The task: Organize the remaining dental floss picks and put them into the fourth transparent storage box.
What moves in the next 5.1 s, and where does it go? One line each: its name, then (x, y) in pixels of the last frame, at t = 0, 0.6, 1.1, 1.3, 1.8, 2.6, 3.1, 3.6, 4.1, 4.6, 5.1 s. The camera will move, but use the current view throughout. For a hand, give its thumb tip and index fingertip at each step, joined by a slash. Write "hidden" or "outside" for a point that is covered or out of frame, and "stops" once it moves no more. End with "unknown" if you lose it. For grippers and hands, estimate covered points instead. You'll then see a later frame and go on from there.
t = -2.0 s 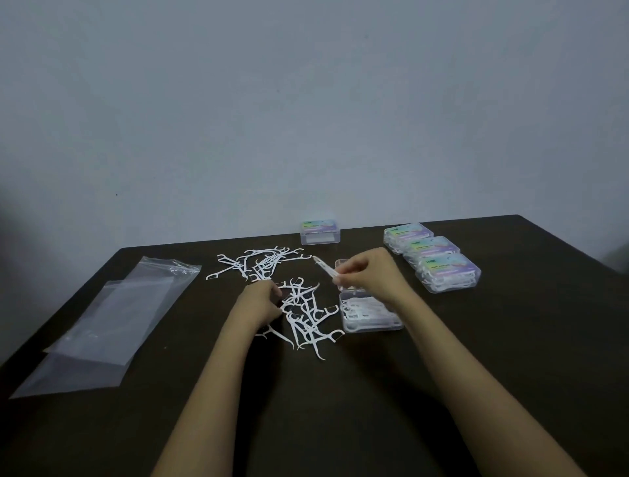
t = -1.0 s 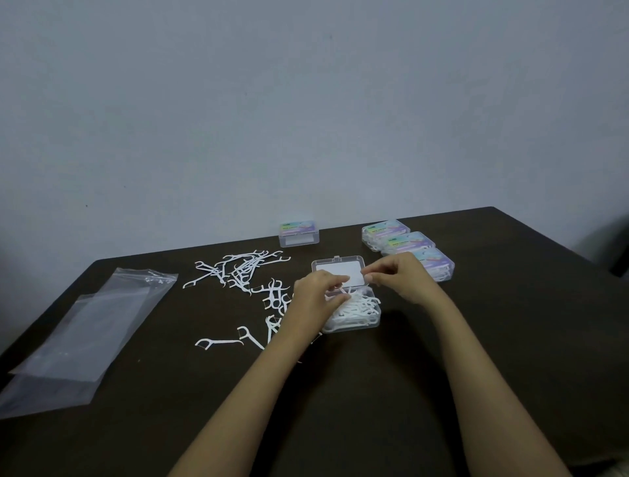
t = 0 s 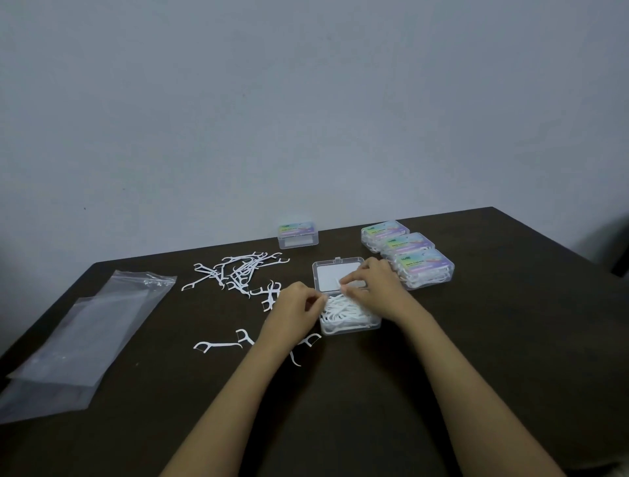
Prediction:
left hand: (325, 291)/(326, 294) (326, 288)/(321, 283) (334, 296)/(332, 299) (342, 301)/(332, 282) (361, 312)/(344, 293) (335, 304)/(323, 282) (340, 304)/(331, 287) (317, 280)/(318, 269) (269, 292)/(276, 279) (268, 310)/(275, 305) (265, 316)/(272, 309)
right hand: (341, 285)/(337, 280) (358, 278)/(345, 277) (369, 289)/(358, 291) (370, 287)/(357, 293) (368, 287)/(353, 295) (370, 305)/(368, 288) (366, 299)/(364, 298) (353, 275)/(351, 274) (291, 355)/(288, 313) (300, 327)/(297, 324) (302, 325)/(304, 315)

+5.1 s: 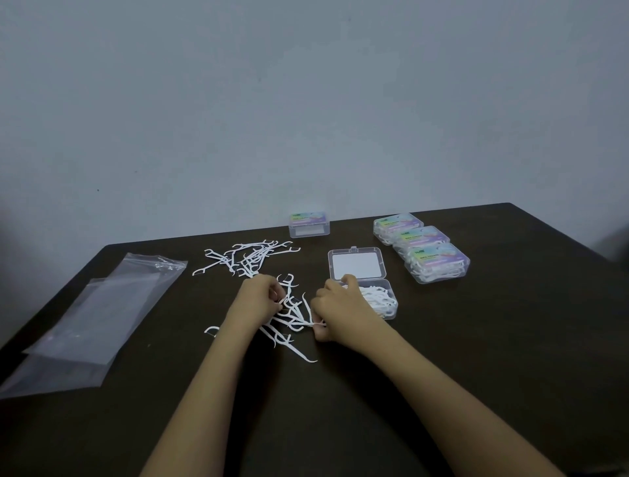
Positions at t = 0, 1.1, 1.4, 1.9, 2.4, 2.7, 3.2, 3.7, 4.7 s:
white floss pick: (311, 324) (362, 268) (355, 282) (359, 280) (356, 283) hidden hidden hidden hidden
left hand: (275, 303)/(282, 297) (279, 294)/(295, 297) (281, 299)/(291, 295) (281, 297)/(290, 296) (289, 292)/(293, 293) (306, 299)/(302, 292) (302, 299)/(302, 294) (301, 299)/(301, 292) (283, 299)/(283, 294)
right hand: (313, 314)/(315, 305) (368, 270)/(362, 265) (371, 275)/(364, 270) (372, 270)/(366, 263) (363, 278)/(359, 271) (369, 273)/(364, 264) (377, 276)/(374, 273) (377, 270)/(374, 268) (312, 300)/(307, 298)

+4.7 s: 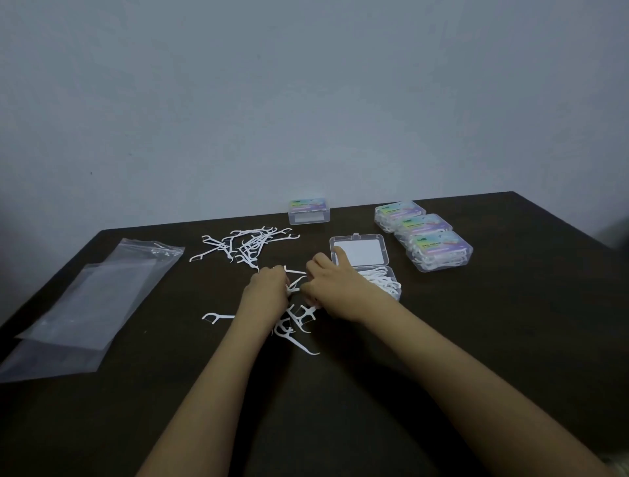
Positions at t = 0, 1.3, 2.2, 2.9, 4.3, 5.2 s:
white floss pick: (292, 285) (318, 253) (374, 269) hidden hidden hidden
white floss pick: (306, 292) (358, 247) (406, 230) (378, 250) hidden hidden
left hand: (283, 286)/(283, 281) (318, 266)/(317, 262) (367, 269)/(366, 264) (339, 272)/(333, 268) (369, 287)/(365, 262) (290, 313)/(289, 285)
right hand: (312, 287)/(307, 285) (362, 252)/(361, 253) (399, 227)/(388, 217) (374, 240)/(375, 244) (399, 203)/(367, 213) (343, 315)/(341, 310)

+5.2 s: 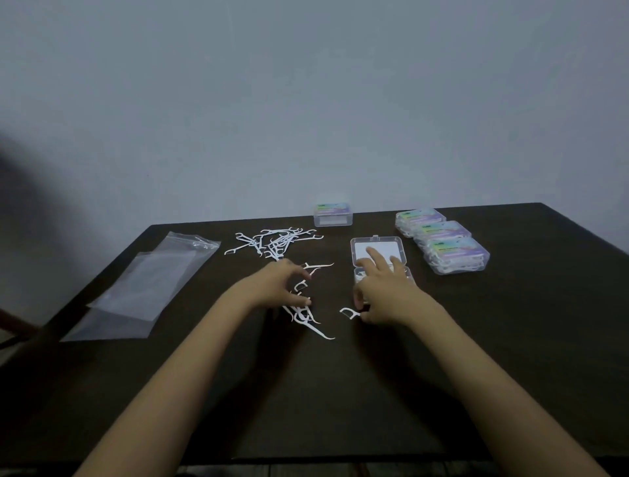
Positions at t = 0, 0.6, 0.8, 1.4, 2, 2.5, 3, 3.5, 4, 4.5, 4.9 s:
clear box filled with floss picks: (381, 269) (381, 269) (381, 269) (382, 273) (385, 276) (393, 255) (393, 244) (394, 238) stops
clear hinged box with pastel label: (333, 214) (333, 214) (333, 214) (333, 214) (333, 214) (333, 214) (337, 213) (336, 213) (357, 225) (379, 278) (374, 275)
white floss pick: (358, 314) (372, 273) (375, 279) hidden hidden hidden hidden hidden hidden hidden hidden
left hand: (310, 303)/(310, 279) (303, 303)/(310, 299) (305, 298)/(312, 298) (367, 302)/(356, 250) (369, 287)/(365, 266) (384, 269)/(380, 259) (335, 222)/(339, 202) (343, 222)/(353, 208) (367, 236)/(378, 216) (379, 286)/(377, 250) (371, 292)/(357, 255)
right hand: (358, 308)/(357, 303) (369, 273)/(368, 269) (377, 269)/(378, 266) (402, 272)/(405, 235) (398, 263)/(395, 271) (408, 260)/(398, 252) (400, 256)/(396, 238) (396, 258)/(398, 230) (397, 254)/(404, 222) (376, 286)/(373, 242) (392, 303)/(378, 277)

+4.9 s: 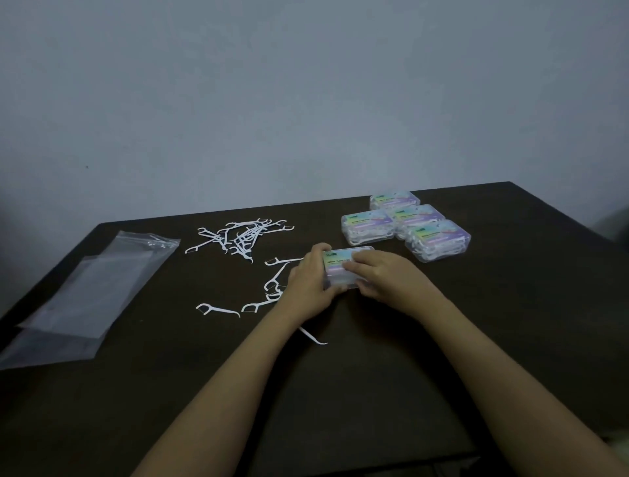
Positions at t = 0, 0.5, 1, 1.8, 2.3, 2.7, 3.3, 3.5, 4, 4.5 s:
pile of white floss picks: (240, 237) (240, 237) (240, 237) (240, 237) (247, 232) (260, 240) (258, 272) (258, 272) (258, 272) (257, 284)
left hand: (347, 285)/(330, 246) (341, 284)/(323, 238) (339, 293)/(314, 221) (208, 250)/(198, 240) (249, 227)/(237, 212) (276, 237)/(283, 225) (262, 237)/(273, 225) (254, 230)/(263, 218) (255, 225)/(264, 223) (246, 269)/(261, 264)
right hand: (369, 295)/(353, 269) (341, 269)/(311, 248) (347, 239)/(338, 226) (266, 270)/(257, 257) (265, 264)/(265, 249) (265, 266)/(265, 249) (278, 275)/(272, 255) (280, 276)/(277, 261) (272, 276)/(275, 260) (265, 284)/(275, 285)

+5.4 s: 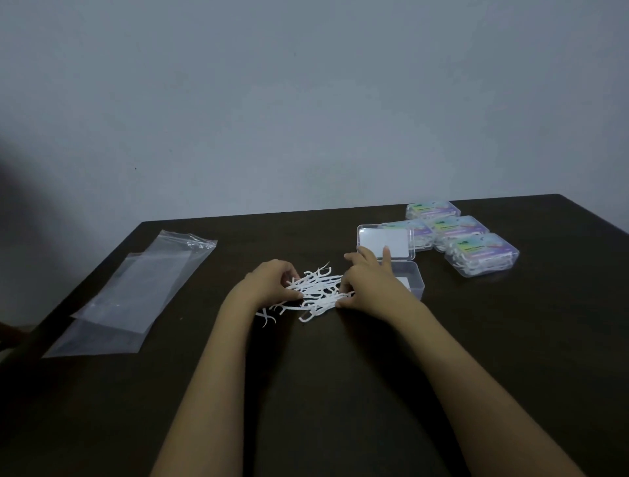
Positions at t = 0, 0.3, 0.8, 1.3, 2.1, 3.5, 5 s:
pile of white floss picks: (313, 293) (310, 294) (326, 297) stops
small bunch of white floss picks: (298, 286) (297, 285) (307, 257) (319, 245) (387, 280) hidden hidden
pair of white floss picks: (340, 295) (335, 289) (342, 252) (370, 272) (395, 287) hidden hidden
left hand: (303, 293)/(300, 281) (300, 289)/(296, 285) (303, 266)/(302, 266) (318, 255)/(316, 258) (382, 279)/(382, 260) (289, 311)/(271, 277) (302, 288)/(304, 283)
right hand: (334, 298)/(340, 291) (335, 290)/(338, 287) (355, 256)/(356, 258) (389, 264)/(388, 259) (419, 247)/(409, 244) (385, 268)/(378, 250) (401, 249)/(401, 252)

